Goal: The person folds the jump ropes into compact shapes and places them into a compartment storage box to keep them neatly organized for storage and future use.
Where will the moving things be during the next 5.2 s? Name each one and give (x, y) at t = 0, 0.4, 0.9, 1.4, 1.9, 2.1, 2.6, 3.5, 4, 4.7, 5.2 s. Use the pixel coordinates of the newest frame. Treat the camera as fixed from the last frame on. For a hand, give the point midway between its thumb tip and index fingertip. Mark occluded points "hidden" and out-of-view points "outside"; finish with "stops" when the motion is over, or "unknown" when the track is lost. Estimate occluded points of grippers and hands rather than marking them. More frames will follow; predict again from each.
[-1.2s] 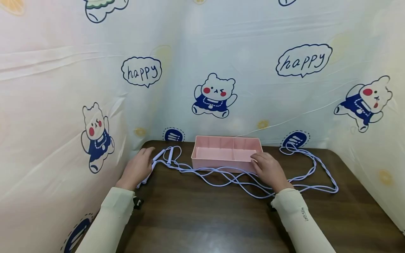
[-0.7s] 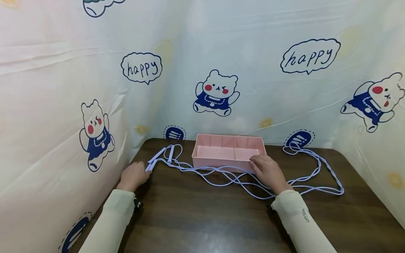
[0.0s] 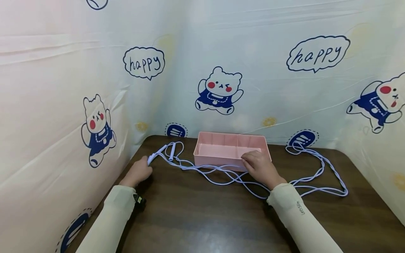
lavender jump rope: (153, 157) (163, 149) (181, 145) (200, 151) (209, 152) (210, 153) (210, 155) (209, 155) (212, 154) (215, 155) (213, 161)
left hand: (142, 166) (153, 155) (172, 150) (190, 154) (198, 154) (200, 155) (204, 158) (205, 157) (204, 160) (205, 167) (203, 171)
right hand: (236, 160) (231, 156) (225, 149) (213, 149) (212, 151) (210, 153) (213, 153) (214, 150) (220, 143) (223, 147) (222, 155)

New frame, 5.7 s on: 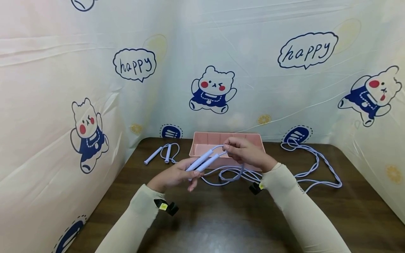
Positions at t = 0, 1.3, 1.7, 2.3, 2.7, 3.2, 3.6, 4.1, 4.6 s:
lavender jump rope: (208, 160) (194, 140) (187, 132) (182, 125) (192, 130) (212, 147) (212, 159) (217, 161) (218, 168)
left hand: (197, 170) (186, 154) (179, 145) (177, 133) (188, 137) (204, 153) (212, 165) (214, 164) (208, 174)
right hand: (217, 150) (236, 131) (254, 111) (238, 136) (226, 161) (217, 160) (214, 155) (208, 151) (210, 148)

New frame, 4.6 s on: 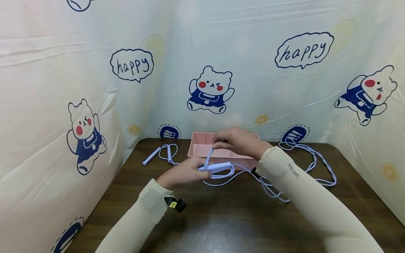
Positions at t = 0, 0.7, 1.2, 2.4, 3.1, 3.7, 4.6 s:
lavender jump rope: (216, 168) (207, 148) (208, 147) (217, 166) (217, 159) (216, 157) (213, 151)
left hand: (206, 174) (195, 151) (197, 149) (208, 168) (206, 165) (208, 160) (203, 156)
right hand: (208, 149) (207, 151) (207, 167) (211, 159) (207, 159) (204, 162) (204, 168)

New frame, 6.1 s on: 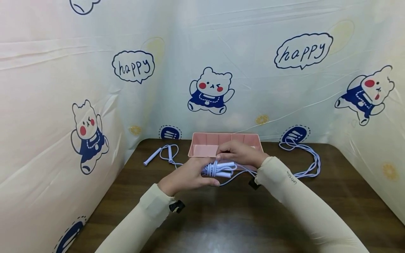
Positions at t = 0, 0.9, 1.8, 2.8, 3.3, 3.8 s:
lavender jump rope: (217, 169) (214, 153) (204, 142) (205, 151) (215, 155) (212, 157)
left hand: (214, 174) (209, 155) (198, 144) (204, 154) (214, 158) (209, 161)
right hand: (210, 160) (205, 157) (200, 173) (208, 154) (211, 146) (209, 150)

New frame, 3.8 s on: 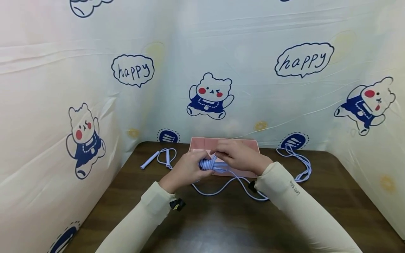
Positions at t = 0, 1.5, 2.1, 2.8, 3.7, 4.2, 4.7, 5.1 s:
lavender jump rope: (210, 164) (210, 158) (208, 153) (208, 148) (204, 145) (207, 156) (213, 166) (214, 164)
left hand: (207, 168) (198, 158) (192, 159) (192, 154) (188, 149) (194, 160) (200, 170) (200, 167)
right hand: (207, 157) (206, 159) (206, 165) (206, 168) (208, 174) (214, 164) (214, 158) (215, 151)

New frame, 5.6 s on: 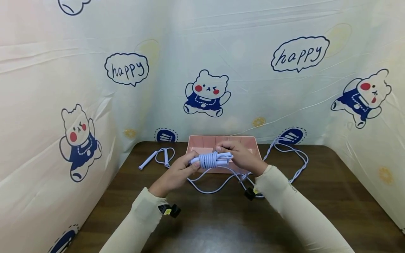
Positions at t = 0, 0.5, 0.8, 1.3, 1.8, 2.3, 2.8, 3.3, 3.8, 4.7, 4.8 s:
lavender jump rope: (211, 160) (207, 149) (204, 143) (200, 142) (205, 148) (212, 159) (214, 159) (212, 152) (207, 145) stops
left hand: (195, 162) (191, 151) (187, 145) (184, 145) (190, 150) (198, 159) (199, 160) (195, 153) (191, 148) (189, 148) (187, 147)
right hand: (210, 152) (208, 155) (204, 161) (201, 171) (212, 164) (215, 155) (215, 144) (214, 151) (209, 155) (205, 160) (204, 162)

